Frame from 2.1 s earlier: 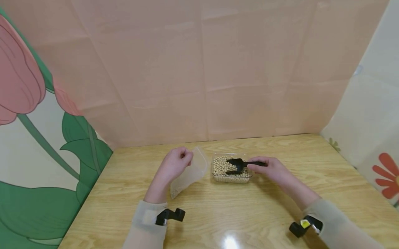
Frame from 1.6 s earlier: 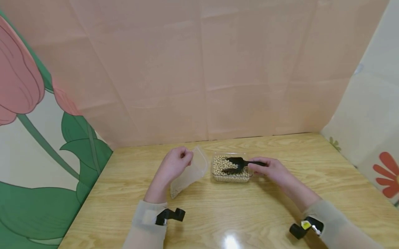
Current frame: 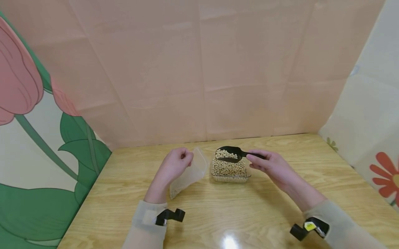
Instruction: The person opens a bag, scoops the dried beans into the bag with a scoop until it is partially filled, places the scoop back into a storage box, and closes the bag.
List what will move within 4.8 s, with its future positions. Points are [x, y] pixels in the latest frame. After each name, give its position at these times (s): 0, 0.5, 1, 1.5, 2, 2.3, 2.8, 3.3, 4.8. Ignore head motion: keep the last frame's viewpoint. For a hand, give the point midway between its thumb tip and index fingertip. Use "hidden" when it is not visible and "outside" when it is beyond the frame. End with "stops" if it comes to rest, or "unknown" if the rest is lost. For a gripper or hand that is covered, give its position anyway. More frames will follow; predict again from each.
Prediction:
black plastic scoop: [235, 154] [222, 154] [214, 156] [214, 155] [213, 155] [214, 154] [231, 148] [248, 151] [249, 155]
right hand: [254, 155] [240, 154] [231, 154] [228, 155] [227, 156] [229, 154] [248, 148] [263, 151] [261, 153]

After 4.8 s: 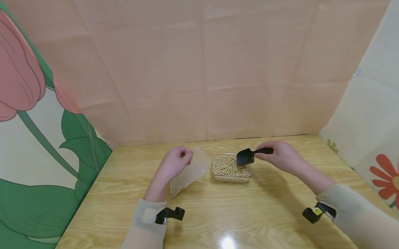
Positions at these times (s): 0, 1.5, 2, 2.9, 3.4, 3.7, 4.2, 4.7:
black plastic scoop: [250, 155] [241, 162] [240, 162] [241, 157] [241, 153] [236, 152] [223, 153] [217, 155]
right hand: [263, 154] [255, 160] [255, 161] [258, 159] [259, 155] [255, 153] [242, 153] [234, 154]

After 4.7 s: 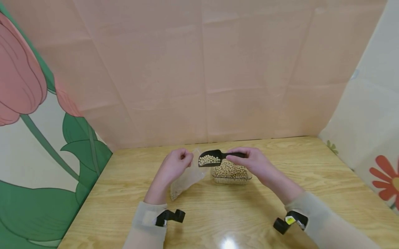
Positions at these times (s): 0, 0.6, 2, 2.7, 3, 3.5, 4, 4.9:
black plastic scoop: [217, 157] [216, 156] [229, 153] [244, 157] [248, 160] [248, 163] [243, 166] [238, 169]
right hand: [234, 156] [230, 155] [245, 152] [259, 156] [262, 158] [262, 162] [257, 164] [250, 168]

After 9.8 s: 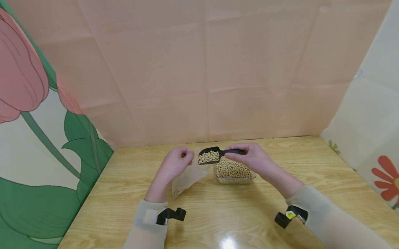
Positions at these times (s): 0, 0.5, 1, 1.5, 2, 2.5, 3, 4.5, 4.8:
black plastic scoop: [216, 154] [215, 154] [215, 154] [221, 151] [239, 151] [250, 153] [252, 156] [243, 164] [241, 166]
right hand: [233, 154] [230, 154] [229, 154] [237, 151] [256, 151] [266, 152] [266, 154] [255, 163] [253, 164]

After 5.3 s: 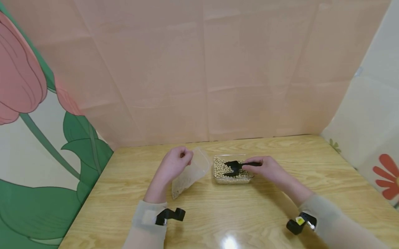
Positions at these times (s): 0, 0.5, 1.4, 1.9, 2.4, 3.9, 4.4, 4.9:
black plastic scoop: [237, 167] [234, 168] [233, 165] [235, 162] [238, 158] [215, 153] stops
right hand: [250, 165] [246, 167] [250, 166] [253, 164] [256, 161] [232, 152] stops

